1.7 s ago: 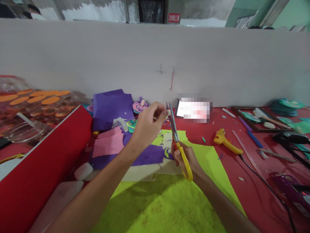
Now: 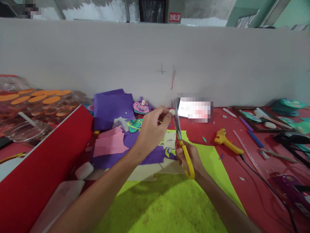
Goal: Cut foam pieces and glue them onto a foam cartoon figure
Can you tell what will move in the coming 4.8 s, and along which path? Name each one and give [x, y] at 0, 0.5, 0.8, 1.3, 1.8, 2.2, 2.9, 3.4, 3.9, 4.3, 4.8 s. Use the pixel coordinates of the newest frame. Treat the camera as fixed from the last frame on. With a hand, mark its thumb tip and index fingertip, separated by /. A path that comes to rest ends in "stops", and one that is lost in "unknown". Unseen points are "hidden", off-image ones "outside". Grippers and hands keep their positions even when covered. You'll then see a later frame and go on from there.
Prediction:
small cream foam piece: [172, 112] [171, 111] [171, 111] [170, 111] [169, 111] [168, 110] [167, 113] [166, 111] [166, 111] [164, 108] [168, 110]
left hand: [170, 115]/[169, 121] [170, 114]/[169, 120] [168, 113]/[169, 120] [167, 112]/[168, 118] [166, 112]/[167, 117] [165, 110]/[166, 115] [164, 116]/[162, 118] [166, 112]/[162, 115] [168, 111]/[167, 111] [163, 110]/[165, 107] [165, 111]/[165, 108]

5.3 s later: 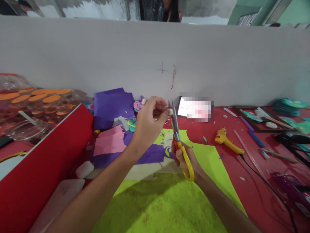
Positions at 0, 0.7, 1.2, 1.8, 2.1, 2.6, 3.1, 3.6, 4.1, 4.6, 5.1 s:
left hand: [169, 112]/[167, 108] [169, 111]/[167, 109] [170, 113]/[170, 117] [170, 112]/[170, 116] [169, 111]/[169, 115] [170, 111]/[170, 117] [168, 111]/[169, 116] [167, 111]/[168, 115] [165, 109]/[166, 114] [165, 108]/[165, 113] [163, 107]/[164, 111]
right hand: [176, 149]/[174, 153] [175, 149]/[176, 155] [177, 149]/[176, 154] [175, 149]/[177, 154] [173, 148]/[177, 154] [172, 148]/[178, 154] [172, 148]/[178, 154] [173, 147]/[179, 154] [173, 147]/[179, 154] [171, 147]/[178, 154] [170, 148]/[179, 155]

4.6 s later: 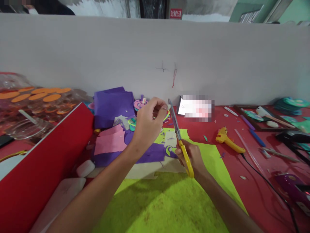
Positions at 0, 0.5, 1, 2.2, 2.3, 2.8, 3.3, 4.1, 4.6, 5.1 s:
left hand: [166, 107]/[166, 112] [164, 106]/[165, 110] [164, 105]/[163, 109] [168, 110]/[168, 107] stops

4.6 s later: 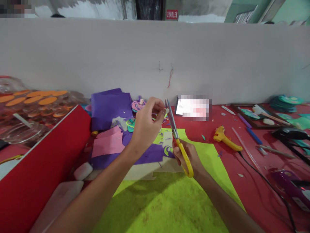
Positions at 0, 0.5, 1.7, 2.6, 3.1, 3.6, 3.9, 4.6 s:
left hand: [163, 112]/[164, 111] [165, 112]/[167, 115] [167, 114]/[166, 116] [165, 115]/[167, 117] [163, 111]/[165, 112] [164, 113]/[166, 113] [165, 112]/[168, 112] [167, 115]/[163, 115]

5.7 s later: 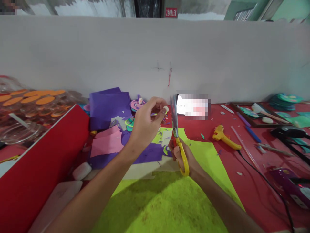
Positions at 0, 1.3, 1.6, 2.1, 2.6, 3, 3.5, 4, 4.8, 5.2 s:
left hand: [167, 110]/[167, 109] [165, 112]/[164, 106] [165, 112]/[164, 106] [162, 113]/[162, 104] [160, 111]/[161, 103] [160, 108]/[160, 102] [162, 106]/[164, 107] [162, 111]/[163, 100] [163, 114]/[166, 103] [166, 111]/[165, 111]
right hand: [174, 146]/[170, 148] [171, 146]/[174, 151] [172, 145]/[175, 151] [170, 145]/[176, 151] [168, 146]/[176, 151] [168, 146]/[176, 152] [172, 144]/[172, 147] [171, 146]/[173, 151] stops

